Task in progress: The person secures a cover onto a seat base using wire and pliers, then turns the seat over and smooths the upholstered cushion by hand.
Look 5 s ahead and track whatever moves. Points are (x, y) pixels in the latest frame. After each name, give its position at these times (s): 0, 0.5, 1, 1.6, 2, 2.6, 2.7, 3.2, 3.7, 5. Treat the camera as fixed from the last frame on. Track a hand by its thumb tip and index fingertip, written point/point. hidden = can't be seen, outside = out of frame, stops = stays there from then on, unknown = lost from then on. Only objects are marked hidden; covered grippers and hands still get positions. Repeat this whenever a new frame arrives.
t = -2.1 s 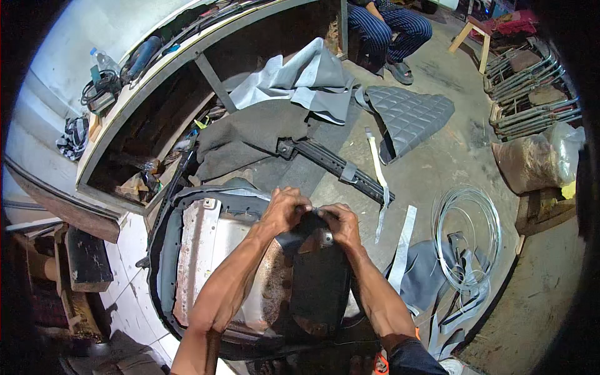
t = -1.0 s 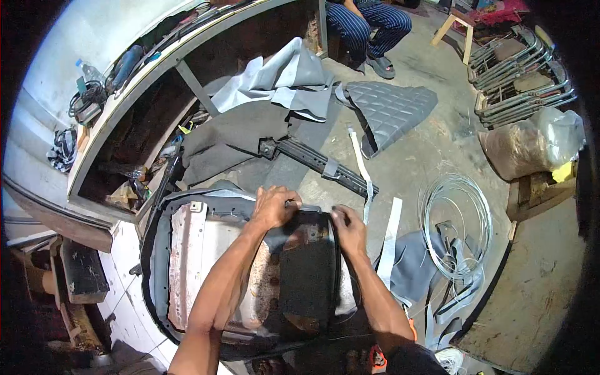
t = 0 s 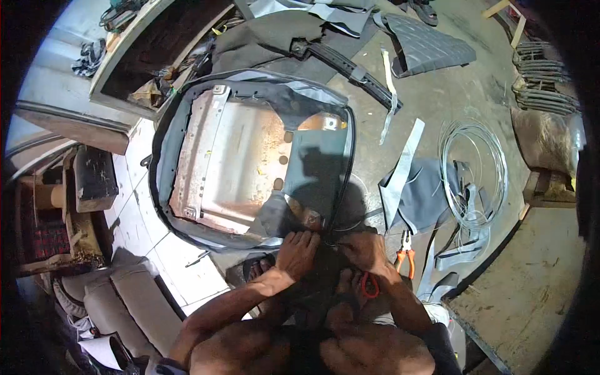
metal seat base with grey cover: (253, 161) (250, 159) (245, 160) (248, 158) (248, 158) (249, 157) (249, 156) (248, 157) (249, 156) (259, 144)
thin strand of metal wire: (336, 246) (332, 240) (330, 241) (328, 243) (327, 244) (326, 244) (324, 243) (329, 245) hidden (357, 238)
left hand: (313, 250)/(317, 235) (311, 257)/(316, 242) (308, 258)/(312, 242) (306, 255)/(308, 247) (310, 254)/(310, 247) (310, 255)/(312, 246) (310, 255)/(312, 246) (309, 253)/(310, 244) (313, 248)/(314, 241) (329, 95)/(329, 94)
right hand: (343, 251)/(339, 239) (347, 244)/(342, 237) (330, 242)/(325, 240) (330, 249)/(322, 243) (339, 247)/(328, 239) (340, 248)/(328, 239) (334, 249)/(324, 240) (341, 248)/(332, 242) (325, 257)/(320, 250) (344, 101)/(343, 101)

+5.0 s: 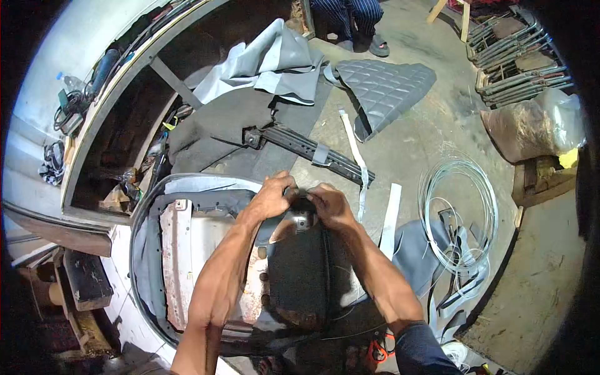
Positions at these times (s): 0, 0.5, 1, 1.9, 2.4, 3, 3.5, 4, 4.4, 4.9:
orange-handled pliers: (406, 321) (406, 321) (406, 321) (406, 321) (406, 320) (415, 318) (391, 264) (388, 265) (384, 300) (407, 320)
metal seat base with grey cover: (234, 264) (234, 263) (234, 264) (235, 275) stops
thin strand of metal wire: (352, 333) hidden hidden (352, 230) (356, 248) (356, 248) (355, 250) (357, 252) (352, 278) (365, 303)
left hand: (293, 192)/(293, 190) (299, 195)/(302, 192) (296, 196)/(297, 194) (319, 221)/(316, 214) (328, 229)/(327, 220) (329, 231)/(326, 222) (328, 232)/(326, 223) (327, 231)/(326, 221) (328, 239)/(325, 226) (328, 246)/(327, 232)
right hand: (310, 198)/(309, 196) (314, 205)/(311, 195) (315, 210)/(311, 199) (380, 244)/(383, 243) (393, 344)/(411, 326) (411, 338)/(420, 321) (401, 280)/(402, 267) (398, 281)/(399, 269) (389, 315)/(393, 306) (412, 339)/(415, 327)

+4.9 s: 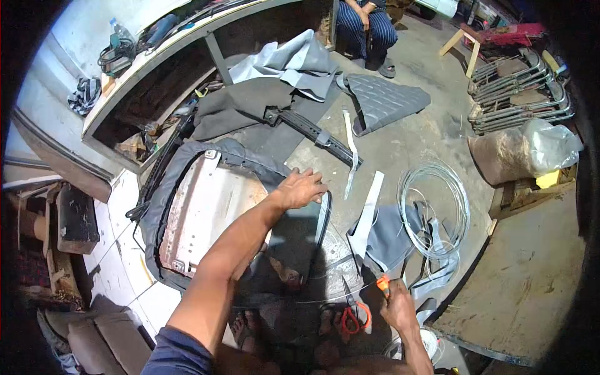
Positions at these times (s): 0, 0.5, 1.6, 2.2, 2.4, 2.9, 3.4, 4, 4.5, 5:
orange-handled pliers: (382, 281) (388, 292) (356, 308) (354, 311) (346, 312) (345, 314) (377, 298) (380, 284) (393, 278) (393, 278)
thin strand of metal wire: (347, 244) (350, 255) (314, 309) (314, 309) (314, 309) (321, 300) (340, 311) (335, 308) (359, 223) (335, 216)
left hand: (319, 202)/(321, 192) (318, 201)/(320, 189) (276, 301)/(283, 289) (281, 313)/(287, 301) (291, 316)/(297, 304) (307, 304)/(313, 297) (313, 318)/(316, 311) (345, 212)/(352, 222) (349, 202)/(351, 208) (335, 211)/(334, 214)
right hand: (386, 300)/(388, 286) (390, 310)/(393, 298) (357, 324)/(361, 310) (352, 326)/(358, 313) (345, 326)/(352, 313) (345, 327)/(348, 318) (372, 314)/(377, 306) (378, 302)/(380, 295) (375, 226)/(381, 228) (343, 214)/(337, 217)

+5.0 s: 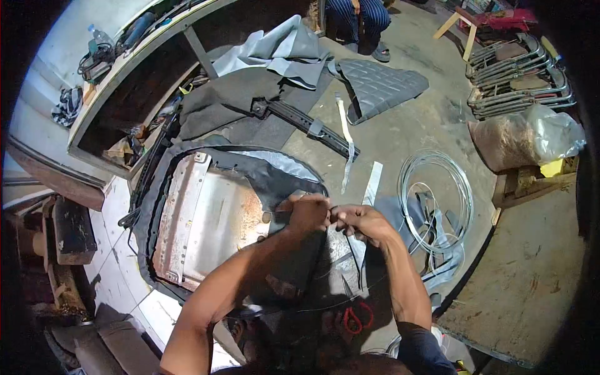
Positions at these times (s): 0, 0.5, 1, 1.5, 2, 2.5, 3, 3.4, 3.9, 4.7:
orange-handled pliers: (396, 281) (396, 281) (396, 281) (396, 281) (396, 281) (396, 281) (396, 281) (399, 279) (434, 263) (418, 198)
thin strand of metal wire: (332, 214) (333, 171) (323, 170) (329, 169) (314, 308) (314, 311) (328, 309) (335, 307) (380, 287) (378, 287)
left hand: (331, 208)/(330, 211) (329, 203)/(324, 197) (329, 201)/(328, 199) (329, 201)/(326, 196) (328, 232)/(330, 225) (294, 317)/(300, 304) (298, 316)/(300, 308) (313, 319)/(318, 307) stops
right hand: (339, 213)/(334, 216) (342, 167)/(339, 163) (319, 152)/(319, 150) (332, 157)/(333, 160) (371, 234)/(371, 229) (331, 309)/(330, 300) (370, 302)/(377, 290) (392, 293)/(408, 273) (420, 264)/(427, 266) (410, 202)/(417, 207)

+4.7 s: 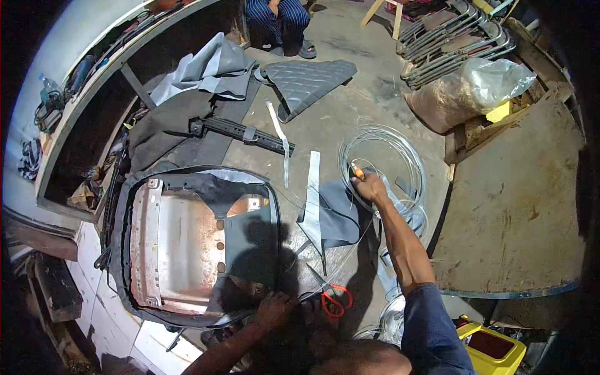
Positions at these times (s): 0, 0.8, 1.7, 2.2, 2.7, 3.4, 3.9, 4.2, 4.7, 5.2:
orange-handled pliers: (358, 172) (360, 169) (388, 194) (388, 200) (388, 218) (340, 222) (380, 254) (381, 289) (332, 299) (330, 284)
thin strand of metal wire: (342, 264) (349, 261) (359, 269) (357, 271) (320, 232) (300, 295) (291, 255) (322, 257) (309, 267) (312, 256)
left hand: (287, 312)/(295, 300) (287, 316)/(295, 300) (286, 316)/(294, 303) (289, 316)/(294, 307) (283, 258)/(286, 249) (263, 266)/(265, 267) (258, 231)/(257, 234) (308, 245)/(306, 243) (299, 254)/(301, 250) (302, 253)/(309, 249)
right hand: (352, 179)/(362, 183) (354, 175)/(360, 179) (378, 205)/(379, 194) (383, 207)/(394, 206) (379, 221)/(386, 209) (332, 233)/(341, 218) (367, 259)/(374, 247) (358, 292)/(359, 278) (342, 307)/(326, 299) (325, 293)/(321, 282)

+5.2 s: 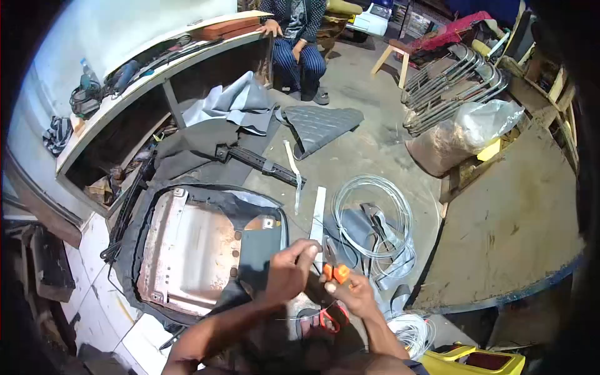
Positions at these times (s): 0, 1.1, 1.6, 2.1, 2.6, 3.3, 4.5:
orange-handled pliers: (336, 269) (339, 251) (340, 247) (356, 258) (380, 297) stops
thin strand of metal wire: (322, 248) (325, 249) (324, 249) (329, 271) (363, 256) (352, 294) (369, 304)
left hand: (314, 248)/(319, 248) (313, 249)/(319, 260) (313, 256)/(317, 266) (311, 254)/(316, 266) (351, 240)/(354, 245) (336, 309)/(338, 297) (307, 345)/(314, 351)
right hand: (328, 287)/(326, 280) (328, 262)/(331, 249) (339, 258)/(339, 246) (346, 268)/(352, 254) (340, 295)/(348, 288) (338, 242)/(335, 238) (374, 206)/(368, 203)

